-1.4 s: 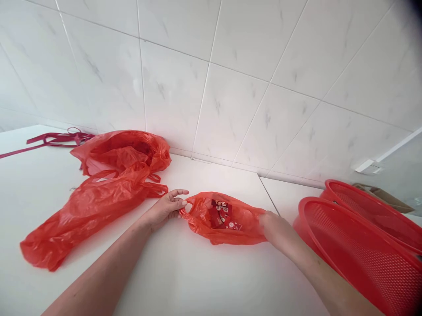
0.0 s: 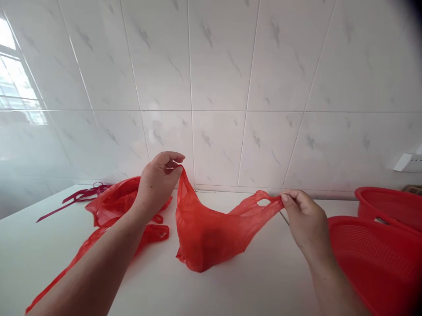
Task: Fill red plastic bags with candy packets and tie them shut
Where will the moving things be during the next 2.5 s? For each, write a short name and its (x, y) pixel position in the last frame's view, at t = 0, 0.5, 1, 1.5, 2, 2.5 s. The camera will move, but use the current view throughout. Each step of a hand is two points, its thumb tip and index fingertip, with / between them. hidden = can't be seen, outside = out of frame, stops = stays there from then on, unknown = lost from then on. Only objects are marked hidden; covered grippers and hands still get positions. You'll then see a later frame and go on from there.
red plastic bag: (214, 233) (212, 235) (204, 240) (232, 254) (235, 276) (229, 276)
left hand: (180, 169)/(184, 161) (183, 174)/(179, 161) (193, 216)/(178, 206) (207, 209)/(211, 213) (236, 239)/(235, 235) (220, 218)/(228, 236)
right hand: (284, 196)/(279, 200) (250, 210)/(256, 188) (221, 232)/(216, 224) (273, 202)/(261, 218) (229, 220)/(238, 242) (238, 222)/(223, 231)

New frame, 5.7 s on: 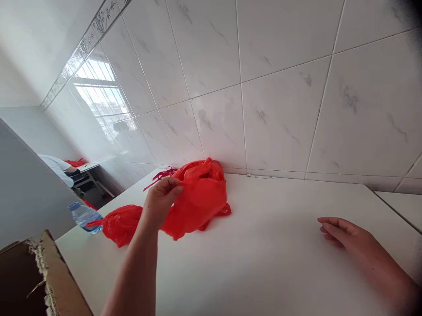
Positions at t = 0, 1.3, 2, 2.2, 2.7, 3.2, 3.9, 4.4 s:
red plastic bag: (194, 205) (299, 270) (293, 223) (292, 231) (301, 237) (297, 233) (296, 247) (297, 243)
left hand: (182, 189)/(181, 190) (286, 236)/(286, 237) (230, 195)/(229, 197) (233, 202)/(235, 205) (264, 220)/(268, 212) (245, 204)/(242, 206) (259, 220)/(259, 229) (257, 221)/(261, 213)
right hand: (320, 222)/(316, 222) (309, 215)/(303, 205) (329, 213)/(321, 211) (344, 219)/(351, 235) (342, 204)/(342, 203) (313, 240)/(317, 241) (344, 237)/(347, 240) (291, 232)/(284, 236)

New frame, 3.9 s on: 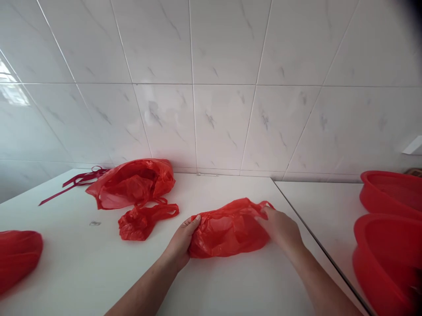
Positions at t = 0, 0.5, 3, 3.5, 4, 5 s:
red plastic bag: (229, 231) (230, 228) (233, 230) (233, 230) (240, 231) (229, 224)
handful of red candy packets: hidden hidden hidden hidden (326, 212) (229, 220)
left hand: (203, 215)/(204, 223) (200, 217)/(205, 208) (204, 222)/(203, 214) (204, 222)/(203, 215) (203, 218)/(206, 218) (201, 220)/(204, 213)
right hand: (258, 215)/(259, 217) (227, 220)/(222, 224) unknown

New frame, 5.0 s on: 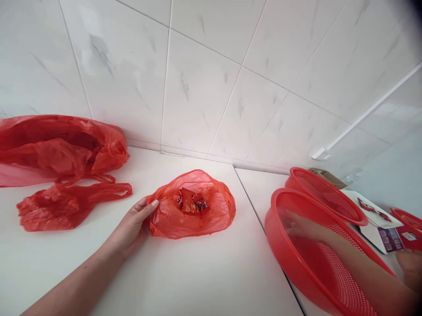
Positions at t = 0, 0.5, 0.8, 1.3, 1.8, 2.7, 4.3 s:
left hand: (160, 202)/(164, 195) (160, 203)/(165, 195) (161, 203)/(165, 195) (159, 203)/(163, 200) (155, 202)/(159, 200) (144, 145)/(144, 130) (178, 191)/(187, 190)

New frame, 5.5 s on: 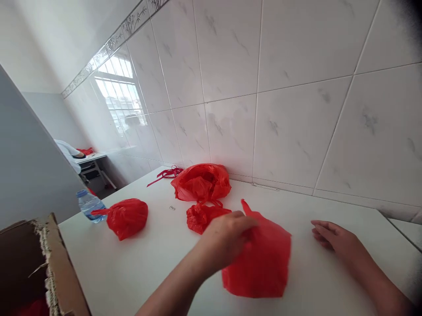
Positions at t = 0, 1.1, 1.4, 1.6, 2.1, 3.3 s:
red plastic bag: (258, 259) (148, 229) stops
red plastic bag: (203, 217) (252, 235) (269, 230) (266, 222) (268, 232) hidden
left hand: (242, 236)/(262, 231) (241, 231)/(241, 220) (255, 222)/(247, 219) (233, 206)/(229, 210) (242, 211)/(237, 200) (236, 206)/(235, 206)
right hand: (316, 225)/(312, 223) (283, 227)/(280, 222) (280, 229)/(281, 234) (300, 221)/(307, 234) (289, 222)/(286, 224) unknown

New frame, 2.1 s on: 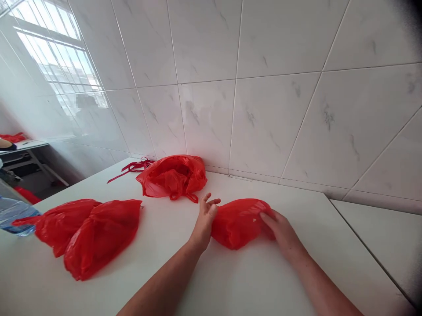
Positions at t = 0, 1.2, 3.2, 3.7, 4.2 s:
red plastic bag: (241, 223) hidden (247, 221) (251, 237) (264, 235)
left hand: (217, 206)/(212, 195) (210, 201)/(210, 201) (201, 190)/(203, 189) (221, 239)/(235, 235) (233, 218)/(242, 214)

